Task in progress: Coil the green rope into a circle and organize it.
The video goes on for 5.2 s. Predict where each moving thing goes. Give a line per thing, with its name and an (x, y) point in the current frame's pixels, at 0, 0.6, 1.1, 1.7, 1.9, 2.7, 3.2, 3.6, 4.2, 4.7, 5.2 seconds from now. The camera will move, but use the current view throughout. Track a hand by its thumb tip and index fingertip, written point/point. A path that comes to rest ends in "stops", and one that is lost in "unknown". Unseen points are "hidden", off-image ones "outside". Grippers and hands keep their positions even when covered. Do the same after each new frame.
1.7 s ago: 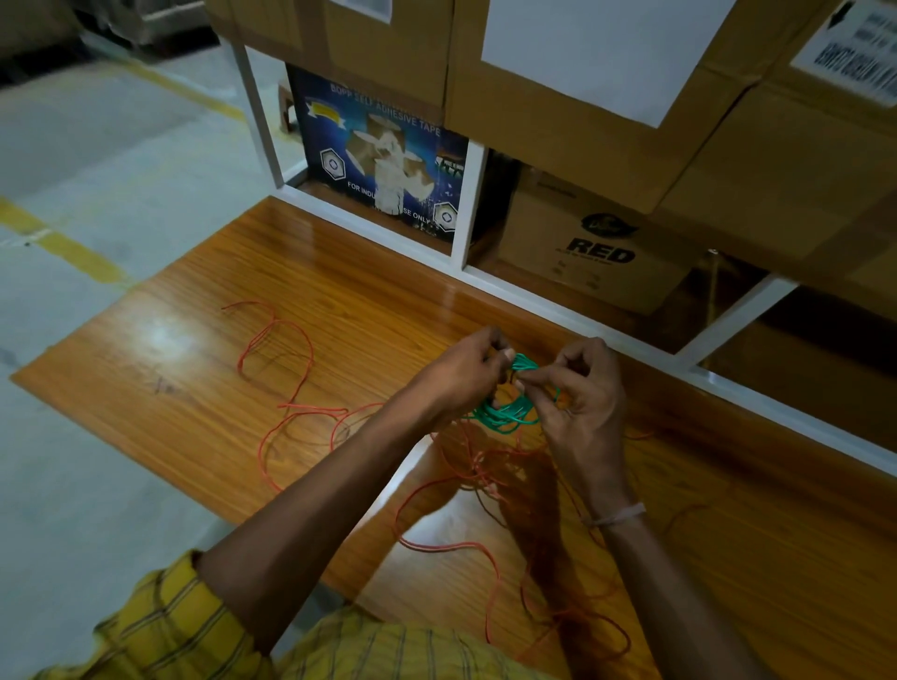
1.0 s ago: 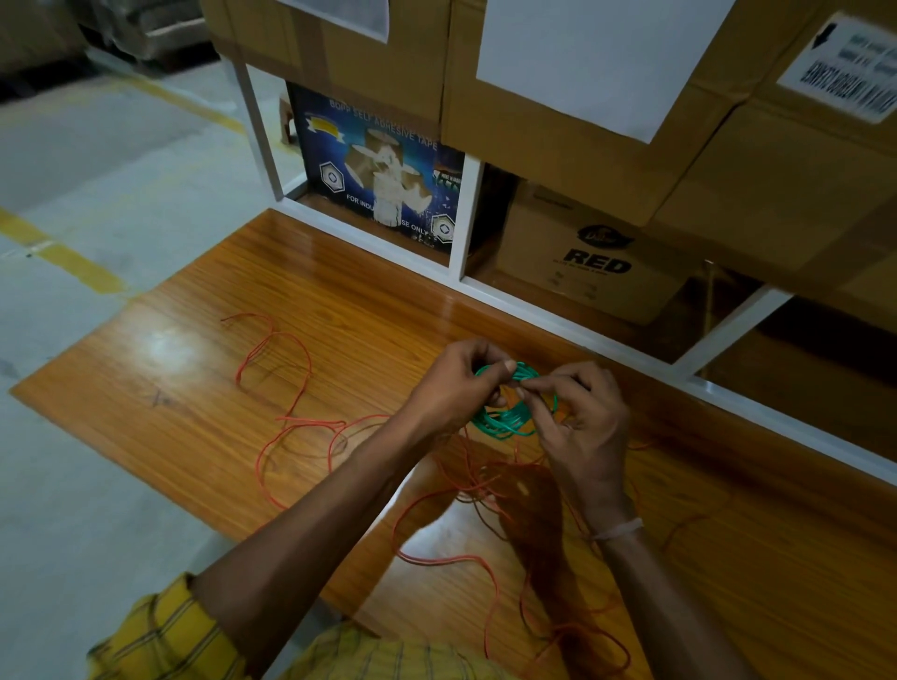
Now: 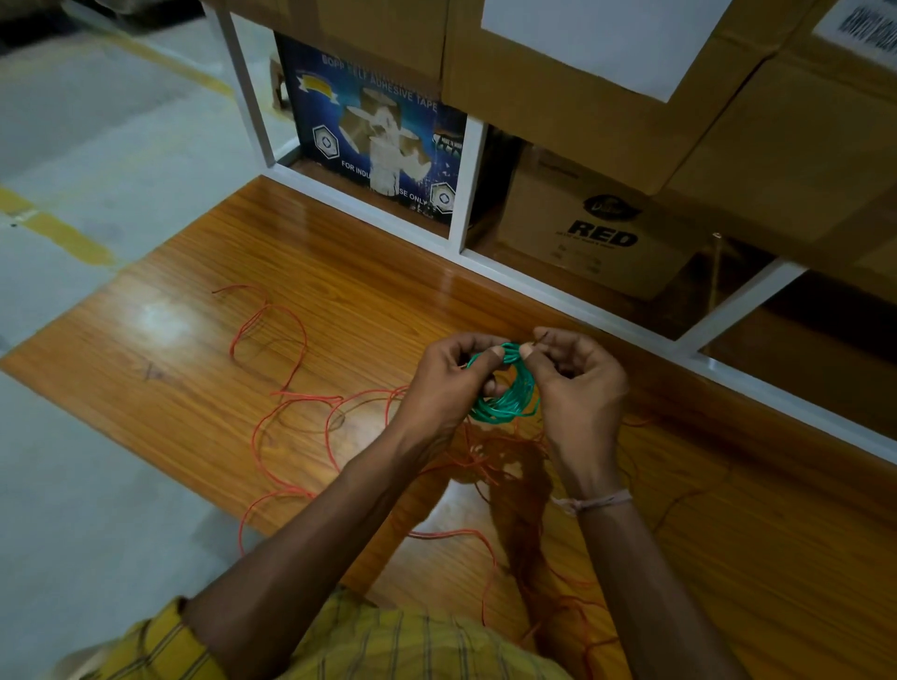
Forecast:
green rope: (502, 386) (507, 369) (509, 369) (509, 374) (508, 375) (509, 379) (512, 390) (511, 394) (495, 403) (487, 406) (485, 409)
left hand: (494, 352)/(504, 349) (492, 336)/(503, 322) (497, 336)/(511, 316) (499, 339)/(514, 323) (500, 340)/(513, 323) (505, 345)/(519, 330) (510, 355)/(528, 342) (511, 356)/(528, 347) (523, 358)/(520, 359) (507, 364)/(506, 368) (506, 367)/(507, 372)
right hand: (528, 350)/(541, 335) (533, 344)/(552, 328) (535, 352)/(541, 346) (537, 353)/(542, 348) (537, 357)/(543, 350) (540, 354)/(545, 350) (547, 358)/(564, 325) (549, 359)/(551, 353) (541, 354)/(541, 354) (541, 348)/(538, 346) (524, 361)/(539, 359)

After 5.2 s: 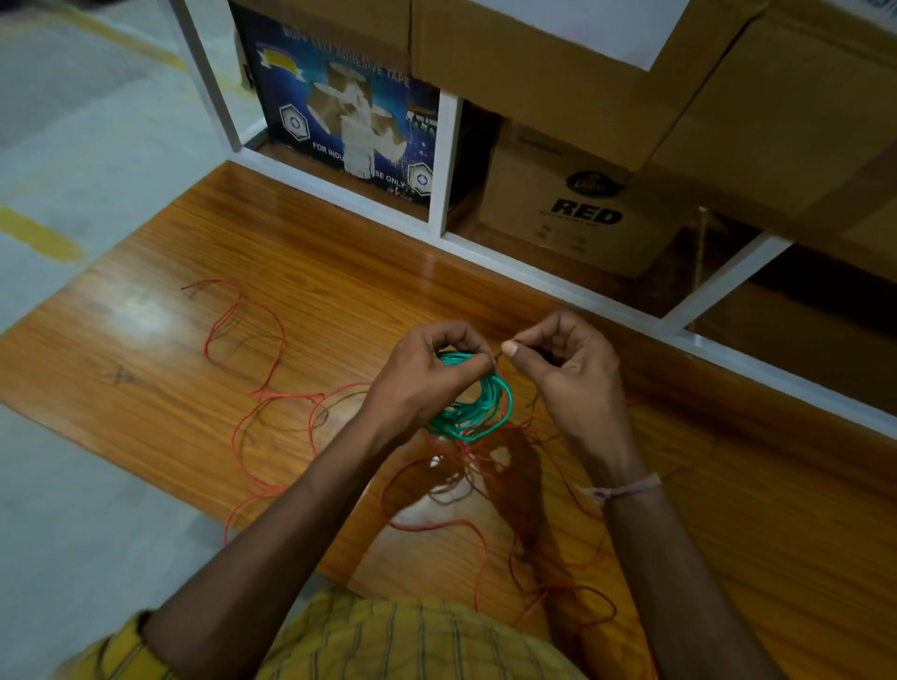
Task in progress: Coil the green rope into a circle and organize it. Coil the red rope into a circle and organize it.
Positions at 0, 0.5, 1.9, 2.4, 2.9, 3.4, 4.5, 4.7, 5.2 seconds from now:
green rope: (471, 400) (474, 383) (525, 303) stops
red rope: (442, 456) (442, 456) (442, 456) (442, 456) (195, 422) (296, 423) (289, 438) (270, 450) (302, 441)
left hand: (489, 358)/(490, 362) (488, 345)/(487, 352) (429, 347)/(435, 337) (266, 340)/(273, 343) (232, 349)/(243, 356) (319, 353)/(327, 354) (299, 310)/(335, 291) (319, 278)/(343, 255) (342, 345)/(369, 344)
right hand: (507, 350)/(522, 348) (509, 331)/(521, 329) (468, 338)/(465, 317) (321, 338)/(313, 326) (268, 321)/(267, 322) (405, 297)/(398, 317) (402, 333)/(400, 352) (337, 393)/(328, 389) (393, 338)/(385, 350)

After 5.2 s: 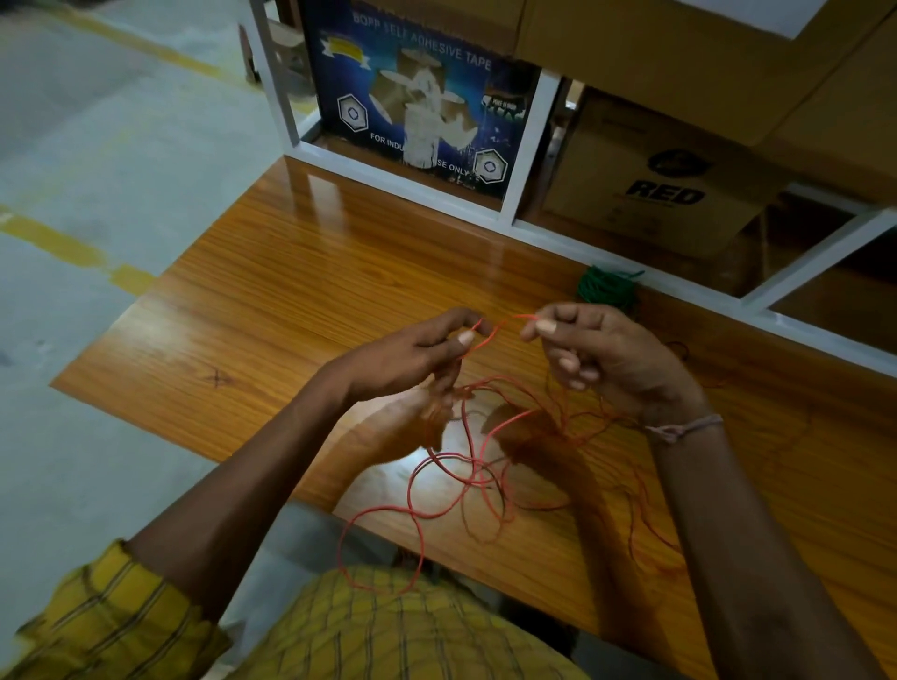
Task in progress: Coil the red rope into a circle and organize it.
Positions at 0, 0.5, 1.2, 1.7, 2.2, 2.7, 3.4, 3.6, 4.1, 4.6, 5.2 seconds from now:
red rope: (469, 435) (458, 430) (480, 422) (450, 401) (487, 397) (486, 376) (481, 387) (493, 376) (476, 376) (480, 362) (459, 333)
left hand: (471, 337)/(491, 335) (452, 288)/(492, 279) (473, 345)/(506, 340) (447, 272)/(494, 270) (478, 304)/(488, 295) (479, 326)/(524, 345) (491, 298)/(491, 269) (490, 339)/(489, 319) (458, 313)/(458, 337) (454, 323)/(462, 347) (460, 272)/(480, 271)
right hand: (539, 327)/(525, 340) (479, 359)/(465, 383) (562, 277)/(545, 295) (468, 353)/(455, 382) (511, 387)/(491, 392) (551, 307)/(538, 320) (491, 459)/(494, 426) (540, 386)/(538, 393) (507, 358)/(530, 381) (581, 290)/(562, 333) (465, 418)/(492, 440)

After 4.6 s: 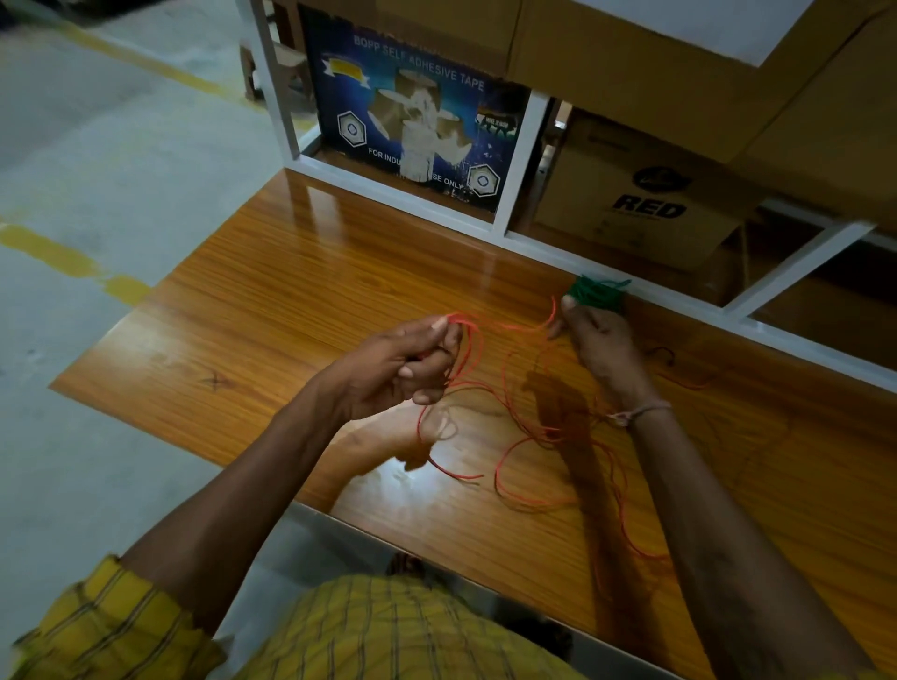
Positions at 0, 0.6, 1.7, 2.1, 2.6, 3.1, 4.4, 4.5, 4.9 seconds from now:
red rope: (474, 365) (453, 336) (462, 343) (487, 370) (469, 322) (474, 339) (676, 441) (687, 455) (652, 386)
left hand: (449, 324)/(456, 347) (455, 276)/(474, 277) (446, 277)/(487, 296) (485, 318)/(523, 351) (415, 258)/(507, 281) (495, 310)/(512, 325) (701, 399)/(669, 416) (709, 403)/(711, 446) (651, 338)/(730, 365)
right hand: (570, 295)/(552, 337) (459, 418)/(485, 439) (473, 425)/(474, 454) (552, 318)/(548, 332) (478, 397)/(471, 424) (565, 383)/(563, 385) (835, 358)/(815, 372) (813, 324)/(798, 335) (656, 408)/(652, 430)

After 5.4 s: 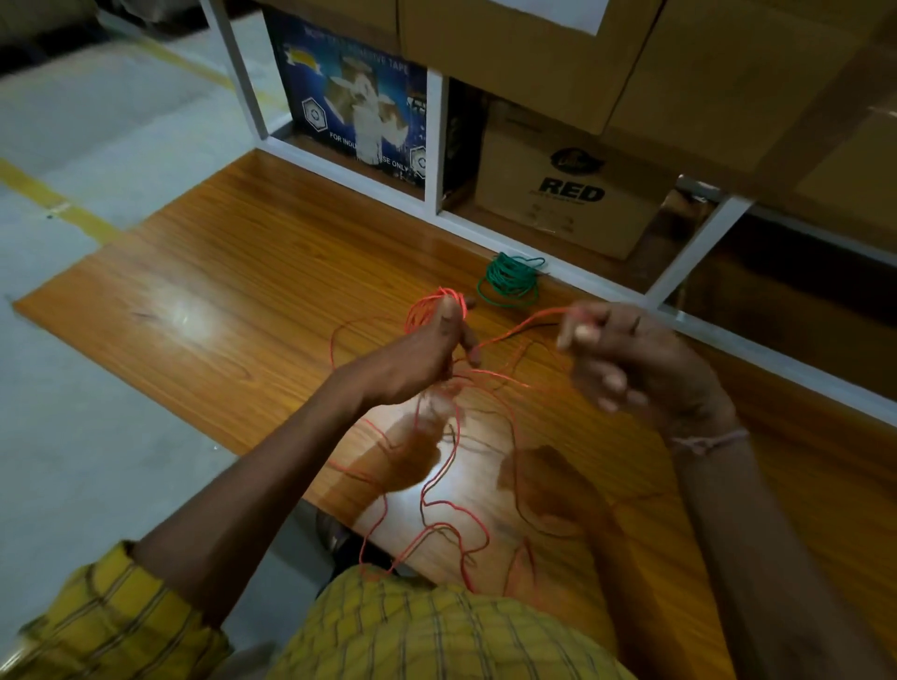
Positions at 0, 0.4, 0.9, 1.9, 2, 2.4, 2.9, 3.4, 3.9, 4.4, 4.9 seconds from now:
red rope: (439, 315) (465, 337) (479, 319) (464, 330) (450, 315) (445, 315) (473, 352) (434, 305) (425, 321) (455, 362) (414, 286)
left hand: (458, 291)/(488, 324) (456, 289)/(510, 339) (404, 235)/(535, 284) (390, 243)/(523, 320) (368, 234)/(507, 294) (406, 251)/(497, 289) (433, 267)/(517, 358) (334, 232)/(461, 263) (430, 285)/(476, 347) (404, 273)/(500, 376) (316, 244)/(426, 245)
right hand: (569, 332)/(550, 350) (588, 251)/(555, 267) (486, 348)/(479, 362) (499, 312)/(492, 326) (478, 350)/(469, 373) (491, 416)/(480, 421) (515, 297)/(512, 310) (432, 412)/(413, 433) (525, 402)/(503, 414) (499, 320)/(493, 341) (431, 450)/(440, 467)

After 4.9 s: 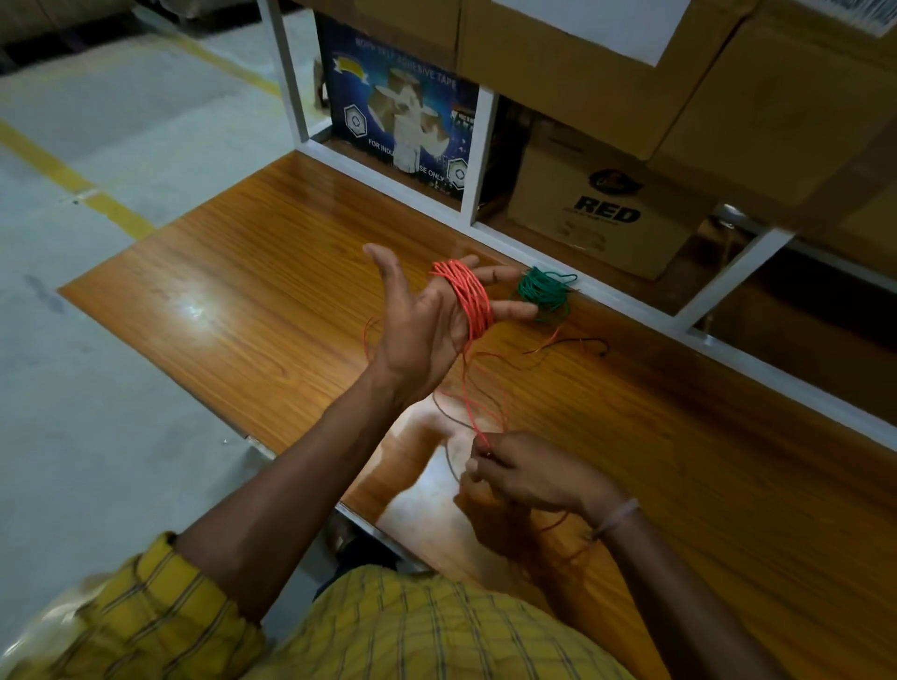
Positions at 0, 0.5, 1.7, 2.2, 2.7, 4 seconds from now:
red rope: (465, 297) (449, 345) (446, 312) (478, 360) (460, 384) (505, 375)
left hand: (381, 252)/(478, 258) (484, 324)/(478, 379) (349, 260)/(474, 275) (441, 303)/(514, 381) (473, 327)/(480, 399) (509, 361)/(548, 382)
right hand: (469, 459)/(478, 476) (544, 414)/(543, 424) (505, 451)/(496, 445) (531, 450)/(519, 455) (567, 388)/(555, 390) (529, 330)/(528, 363)

